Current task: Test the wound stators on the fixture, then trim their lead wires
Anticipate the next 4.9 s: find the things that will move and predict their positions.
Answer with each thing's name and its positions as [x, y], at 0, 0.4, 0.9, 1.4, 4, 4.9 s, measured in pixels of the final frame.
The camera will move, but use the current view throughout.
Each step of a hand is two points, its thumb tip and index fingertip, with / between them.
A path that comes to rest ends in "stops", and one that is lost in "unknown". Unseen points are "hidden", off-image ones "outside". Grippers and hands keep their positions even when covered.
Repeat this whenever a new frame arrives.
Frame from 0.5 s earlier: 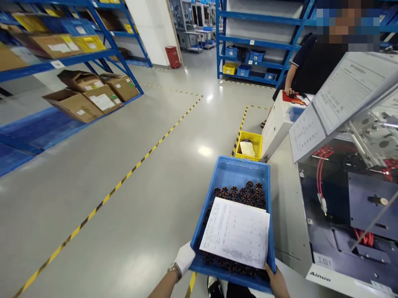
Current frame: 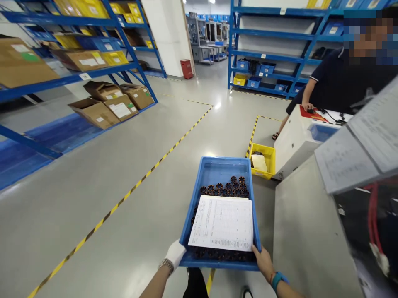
blue tray of wound stators: [223, 210] [210, 166] [194, 128] [187, 104] [145, 60] [121, 55]
white printed paper sheet: [223, 223] [211, 173] [195, 132] [188, 106] [146, 60] [123, 55]
green metal wheeled cart: hidden hidden [198, 145] [187, 116] [152, 63] [130, 57]
left hand: [183, 248]/[188, 244] [179, 185]/[184, 184] [175, 141]/[177, 142] [172, 110]/[173, 112] [142, 62]/[143, 63] [121, 57]/[121, 58]
right hand: [253, 244]/[253, 241] [232, 184]/[234, 187] [212, 135]/[214, 139] [200, 108]/[202, 112] [154, 60]/[155, 63] [130, 55]/[131, 57]

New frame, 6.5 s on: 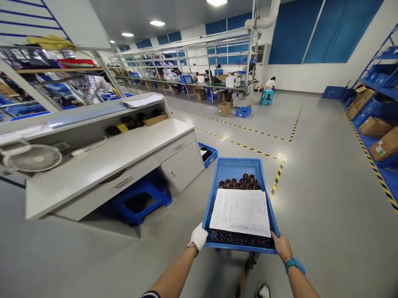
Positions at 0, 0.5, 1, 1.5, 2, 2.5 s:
blue tray of wound stators: [241, 203] [242, 159] [241, 136] [227, 124] [209, 119] [196, 122]
white printed paper sheet: [241, 212] [243, 164] [242, 139] [229, 126] [210, 121] [189, 125]
green metal wheeled cart: [243, 256] [249, 184] [246, 152] [234, 135] [217, 128] [205, 127]
left hand: [205, 232]/[208, 225] [222, 176]/[222, 174] [227, 146]/[226, 146] [217, 135]/[216, 134] [199, 126]/[195, 129] [187, 129]/[186, 133]
right hand: [272, 229]/[271, 231] [264, 170]/[265, 174] [258, 142]/[259, 146] [242, 127]/[243, 131] unknown

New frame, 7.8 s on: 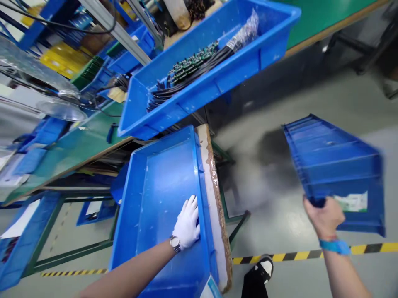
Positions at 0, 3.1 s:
empty blue plastic tray: [336, 172] outside
left hand: [205, 219]/[205, 201] outside
right hand: [310, 197]/[323, 200] outside

